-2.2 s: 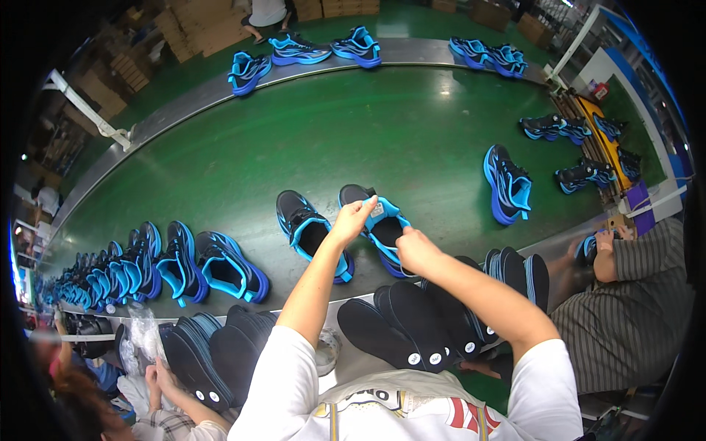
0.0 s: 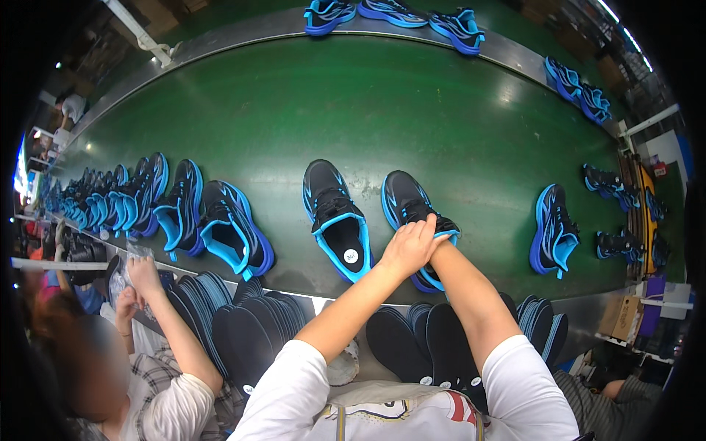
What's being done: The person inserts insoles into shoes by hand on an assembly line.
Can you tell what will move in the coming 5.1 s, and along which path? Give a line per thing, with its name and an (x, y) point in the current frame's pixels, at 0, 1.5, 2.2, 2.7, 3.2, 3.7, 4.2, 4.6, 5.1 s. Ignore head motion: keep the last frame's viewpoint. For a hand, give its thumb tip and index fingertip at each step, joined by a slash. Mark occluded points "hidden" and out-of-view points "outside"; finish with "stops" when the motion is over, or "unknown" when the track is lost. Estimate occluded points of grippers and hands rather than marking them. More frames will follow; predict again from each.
black and blue sneaker: (336, 218) (336, 218) (336, 218) (336, 218) (332, 215) (318, 211) (331, 217) (359, 228) (359, 228)
black and blue sneaker: (415, 224) (422, 226) (421, 233) stops
black and blue sneaker: (554, 230) (554, 230) (554, 230) (554, 230) (550, 231) (519, 224) (518, 225) (518, 225) (506, 230)
black insole with blue underside: hidden hidden hidden hidden hidden (506, 339) (506, 339) (506, 339) (521, 343)
left hand: (442, 237)/(432, 214) (429, 262)/(421, 265) (398, 370)/(394, 356) (351, 300)/(356, 292) (350, 261)/(347, 258) (322, 252)/(321, 250) (323, 246)/(320, 246) (515, 225)/(526, 196) (518, 200)/(502, 189)
right hand: (410, 238)/(408, 229) (426, 289)/(429, 266) (426, 281)/(430, 254) (529, 246)/(544, 230) (545, 265)/(567, 251) (523, 270)/(527, 261) (490, 363)/(503, 353) (491, 365)/(498, 361) (507, 374)/(524, 351)

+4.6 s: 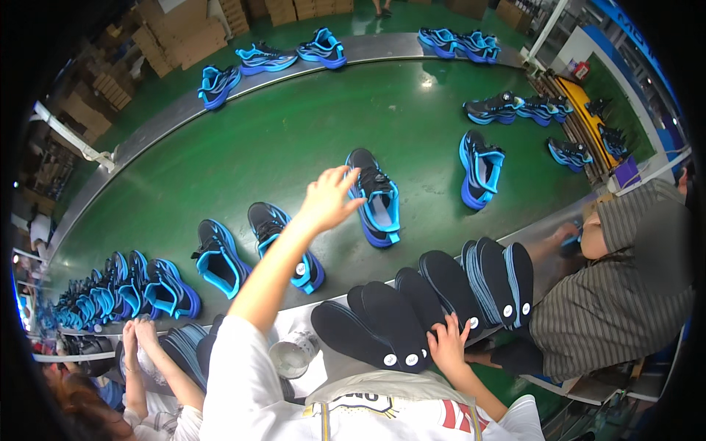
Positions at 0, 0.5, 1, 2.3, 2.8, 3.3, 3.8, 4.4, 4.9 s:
black and blue sneaker: (374, 198) (376, 206) (379, 214) (377, 217) (377, 216) (374, 216) (376, 214) (373, 211) (381, 211)
black insole with blue underside: (422, 303) (440, 304) (395, 218) (387, 219) (388, 220) hidden hidden (386, 214) (402, 209)
left hand: (357, 200)/(355, 170) (369, 175)/(358, 172) (375, 188)/(369, 190) (375, 192)/(372, 200) (375, 194)/(374, 203) (377, 200)/(373, 186) (382, 209)/(385, 191) (381, 209)/(374, 185) (387, 223)/(386, 213)
right hand: (429, 336)/(435, 330) (449, 340)/(456, 310) (413, 236)/(419, 236) (386, 231)/(388, 227) (393, 246)/(399, 239) (384, 236)/(371, 225) (385, 231)/(378, 226) (396, 258)/(404, 251) (420, 277)/(419, 269)

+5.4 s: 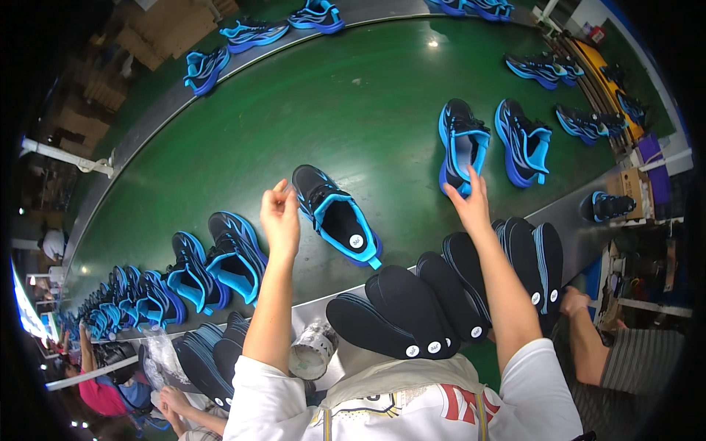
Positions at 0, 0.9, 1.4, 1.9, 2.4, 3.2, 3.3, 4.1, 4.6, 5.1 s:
black and blue sneaker: (463, 147) (380, 205) (397, 200) (390, 201) (388, 200) (390, 200) (387, 201) (390, 205) (375, 194) (363, 184)
black and blue sneaker: (523, 143) (523, 143) (523, 143) (523, 143) (523, 143) (523, 143) (523, 143) (523, 143) (523, 143) (500, 146)
black insole with blue underside: (450, 295) (458, 292) (472, 209) (422, 225) (404, 206) (399, 208) (398, 209) (411, 219) (384, 199) (374, 192)
left hand: (291, 190)/(288, 198) (387, 203)/(370, 174) (394, 172)/(375, 169) (386, 172)/(376, 186) (389, 176)/(380, 188) (390, 184)/(378, 191) (390, 186)/(377, 192) (395, 212)/(393, 196) (353, 170)/(356, 165) (354, 216)/(355, 209)
right hand: (447, 188)/(468, 165) (487, 305)/(503, 290) (485, 254)/(484, 231) (435, 233)/(439, 230) (422, 231)/(427, 222) (411, 223)/(415, 217) (414, 225)/(416, 218) (437, 255)/(439, 246) (432, 232)/(428, 209) (502, 173)/(504, 172)

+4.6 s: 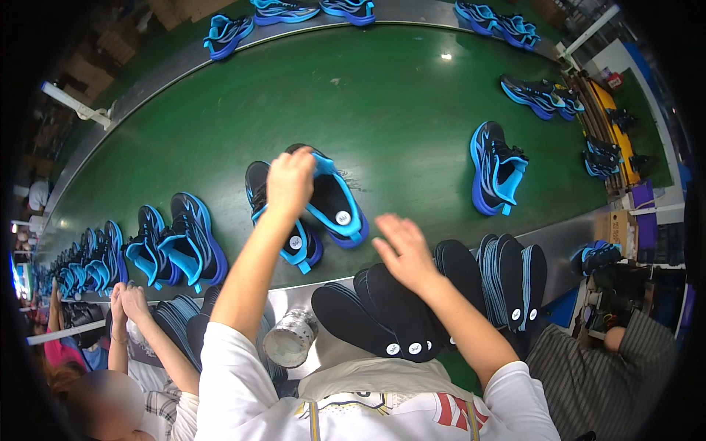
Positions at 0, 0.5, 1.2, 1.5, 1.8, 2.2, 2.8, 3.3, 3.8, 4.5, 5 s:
black and blue sneaker: (328, 196) (315, 186) stops
black and blue sneaker: (498, 169) (473, 166) (388, 181) (387, 180) (393, 188) (395, 194) (405, 192) (405, 187) (408, 191) (401, 195) (399, 194)
black insole with blue underside: hidden hidden (443, 288) (443, 288) (448, 287) (458, 289) (465, 216) (429, 183) (432, 191) (417, 196) (414, 195)
left hand: (306, 169)/(310, 164) (294, 218)/(298, 210) (390, 184)/(370, 153) (396, 166)/(388, 144) (396, 156)/(379, 147) (401, 162)/(384, 156) (417, 165)/(400, 158) (417, 160)/(407, 163) (420, 164)/(408, 165) (402, 168)/(395, 171) (400, 173)/(392, 168)
right hand: (377, 245)/(378, 221) (471, 195)/(473, 194) (446, 324)/(454, 317) (451, 322)/(458, 318) (460, 326)/(460, 319) (467, 323)/(483, 297) (497, 248)/(502, 247) (422, 199)/(426, 197) (441, 211)/(447, 208) (418, 214)/(418, 213) (410, 217)/(415, 213)

